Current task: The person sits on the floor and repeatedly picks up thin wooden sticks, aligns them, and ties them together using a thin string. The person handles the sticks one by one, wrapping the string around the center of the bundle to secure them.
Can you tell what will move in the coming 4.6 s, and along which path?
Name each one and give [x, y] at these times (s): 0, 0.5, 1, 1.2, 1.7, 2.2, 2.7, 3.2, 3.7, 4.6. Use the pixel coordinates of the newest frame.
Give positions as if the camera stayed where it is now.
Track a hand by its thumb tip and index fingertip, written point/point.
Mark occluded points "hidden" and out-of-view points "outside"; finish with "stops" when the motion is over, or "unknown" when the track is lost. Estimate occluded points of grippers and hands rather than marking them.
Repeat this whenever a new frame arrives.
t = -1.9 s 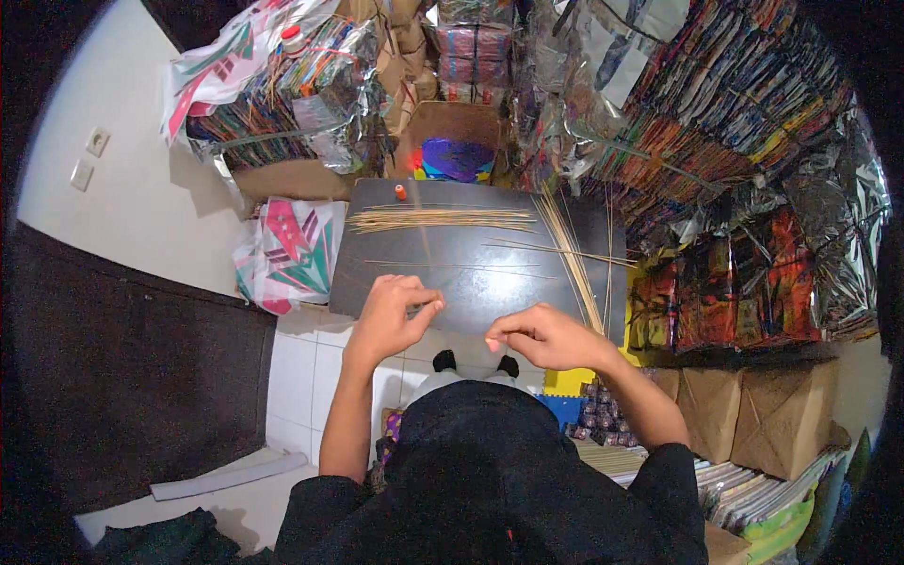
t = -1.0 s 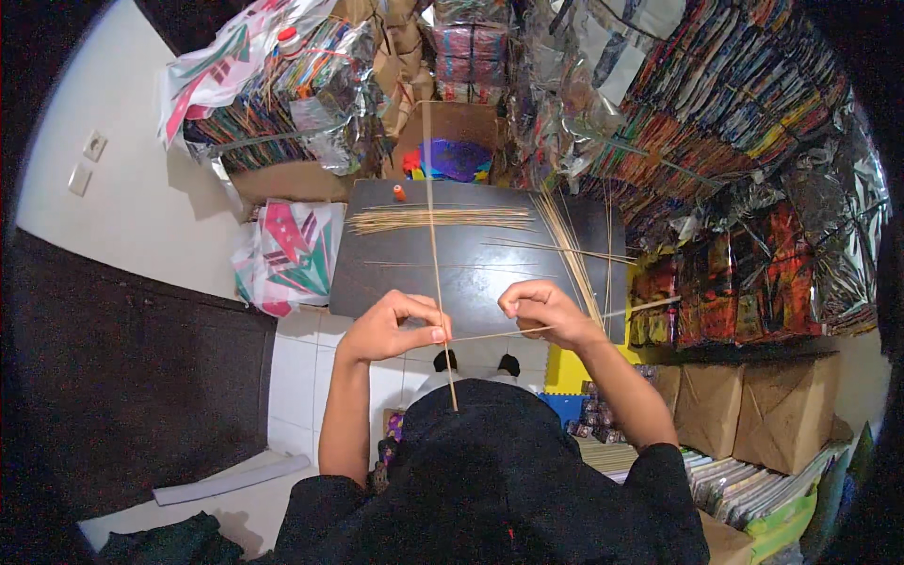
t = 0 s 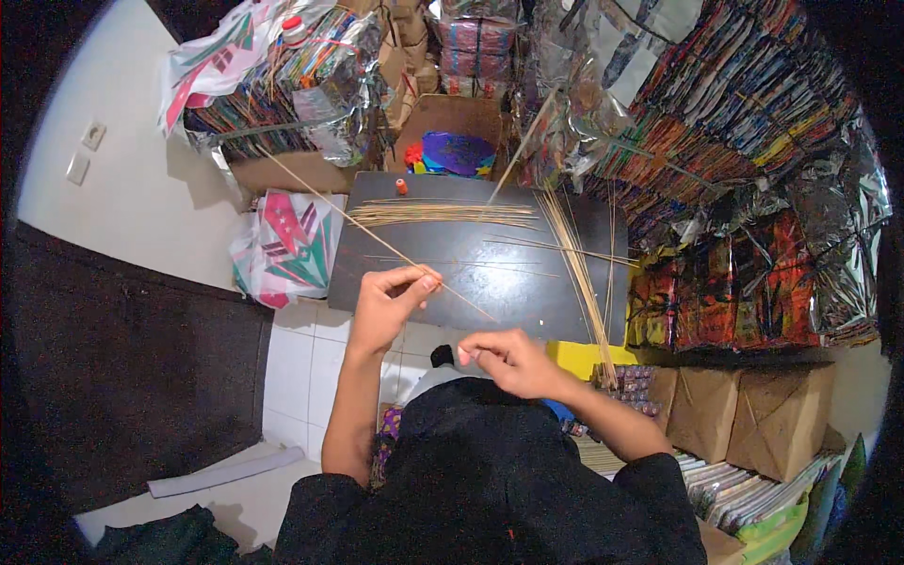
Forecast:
crossed pair of thin bamboo sticks: [441, 282] [441, 322] [438, 345] [445, 338] [466, 281] [465, 282] [459, 325] [460, 352] [471, 318] [470, 293]
thin red string: hidden hidden hidden hidden hidden hidden [482, 318] [483, 355] [479, 327] [465, 309]
left hand: [436, 284]/[439, 283] [438, 316]/[440, 320] [435, 344]/[439, 340] [440, 339]/[442, 335] [458, 281]/[463, 277] [457, 281]/[462, 279] [457, 322]/[459, 323] [458, 355]/[460, 351] [464, 326]/[468, 322] [462, 291]/[466, 292]
right hand: [474, 354]/[467, 359] [487, 328]/[484, 335] [505, 339]/[496, 347] [506, 342]/[494, 347] [478, 343]/[466, 345] [476, 339]/[462, 336] [510, 304]/[509, 315] [521, 346]/[508, 351] [506, 333]/[492, 335] [473, 343]/[457, 338]

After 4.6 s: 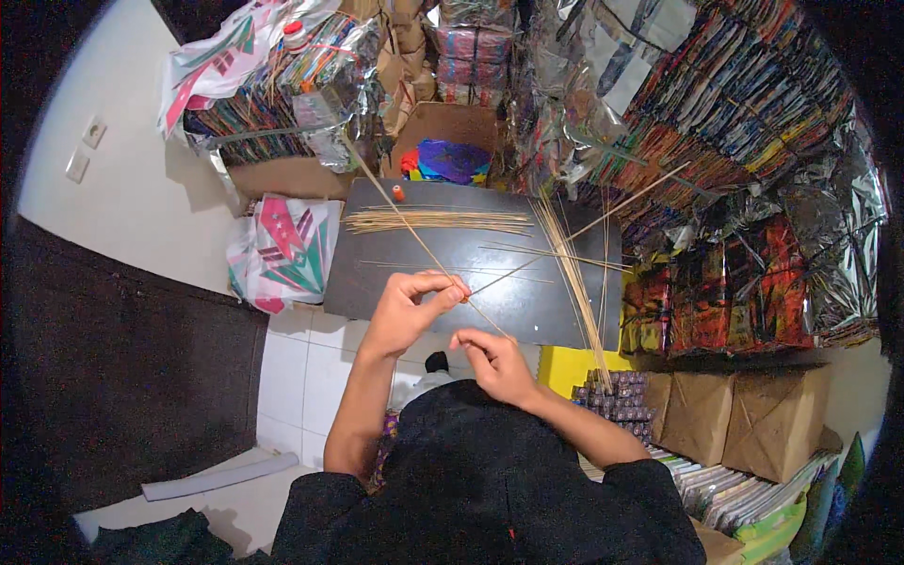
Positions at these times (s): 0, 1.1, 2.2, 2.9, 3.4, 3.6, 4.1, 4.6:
crossed pair of thin bamboo sticks: [468, 297] [462, 337] [474, 302] [463, 345] [475, 339] [484, 300] [476, 280] [462, 310]
thin red string: [462, 314] [481, 338] [471, 322] [482, 340] [479, 322] [478, 315] [475, 298] hidden
left hand: [460, 294]/[463, 295] [460, 334]/[467, 330] [466, 300]/[473, 295] [461, 345]/[465, 341] [472, 342]/[472, 339] [479, 306]/[483, 298] [466, 282]/[474, 277] [456, 308]/[460, 311]
right hand: [470, 347]/[454, 341] [511, 333]/[500, 340] [475, 350]/[464, 351] [510, 329]/[498, 335] [516, 343]/[498, 345] [506, 330]/[490, 330] [488, 328]/[473, 325] [494, 320]/[480, 319]

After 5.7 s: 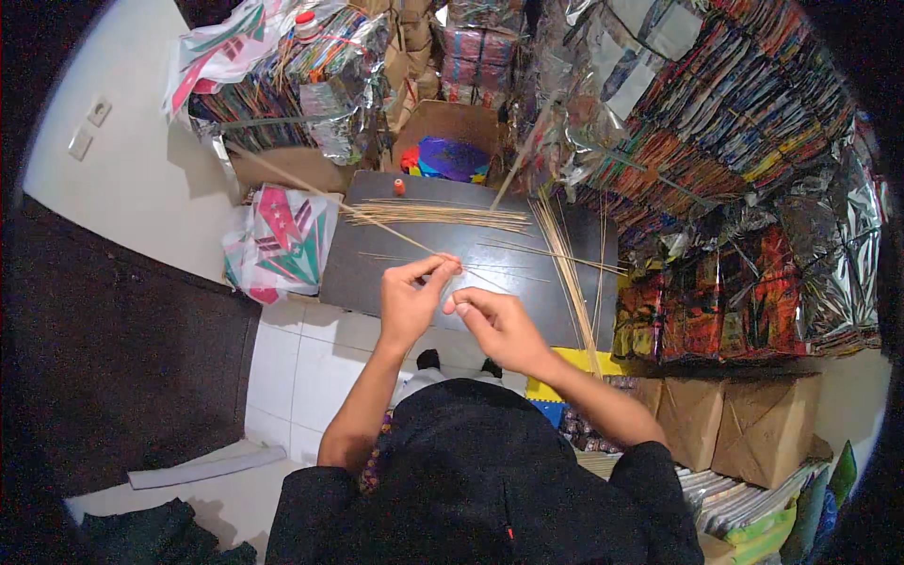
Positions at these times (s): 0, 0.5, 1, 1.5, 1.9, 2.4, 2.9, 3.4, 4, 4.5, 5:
crossed pair of thin bamboo sticks: [459, 267] [445, 245] [442, 258] [425, 253] [427, 254] [431, 258] [447, 264] stops
thin red string: [455, 287] [437, 285] [430, 288] [420, 292] [420, 295] [433, 285] [445, 286] [447, 283] [444, 284] [446, 289] [451, 281]
left hand: [450, 265]/[455, 260] [437, 251]/[442, 246] [434, 260]/[437, 255] [418, 255]/[425, 252] [418, 254]/[424, 251] [422, 261]/[430, 256] [436, 269]/[442, 264] [439, 270]/[444, 264] stops
right hand: [461, 308]/[452, 308] [444, 314]/[434, 310] [432, 326]/[427, 316] [429, 325]/[422, 317] [428, 326]/[420, 319] [441, 301]/[432, 302] [457, 286]/[450, 284] [453, 287]/[450, 281] [450, 290]/[438, 290] [445, 297]/[443, 292] [457, 286]/[451, 289]

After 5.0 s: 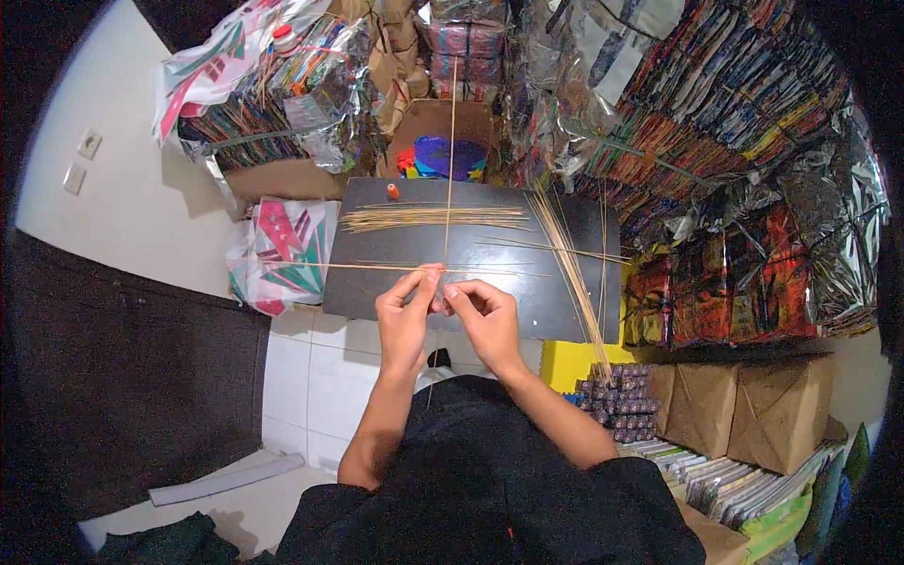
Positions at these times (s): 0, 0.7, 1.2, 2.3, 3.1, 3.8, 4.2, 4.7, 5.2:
crossed pair of thin bamboo sticks: [445, 270] [447, 268] [444, 265] [427, 259] [439, 263] [443, 266] [448, 265] [454, 265] [458, 267]
thin red string: [444, 287] [464, 267] [462, 272] [425, 292] [443, 277] [443, 283] [445, 280] [452, 279] [455, 281]
left hand: [433, 274]/[441, 271] [435, 268]/[444, 265] [435, 268]/[442, 264] [418, 261]/[423, 256] [429, 265]/[437, 261] [433, 270]/[440, 267] [437, 267]/[444, 263] [442, 265]/[453, 264] [445, 267]/[456, 268]
right hand: [450, 292]/[445, 295] [508, 247]/[499, 252] [492, 265]/[484, 270] [428, 311]/[428, 304] [457, 277]/[449, 276] [448, 288]/[439, 287] stops

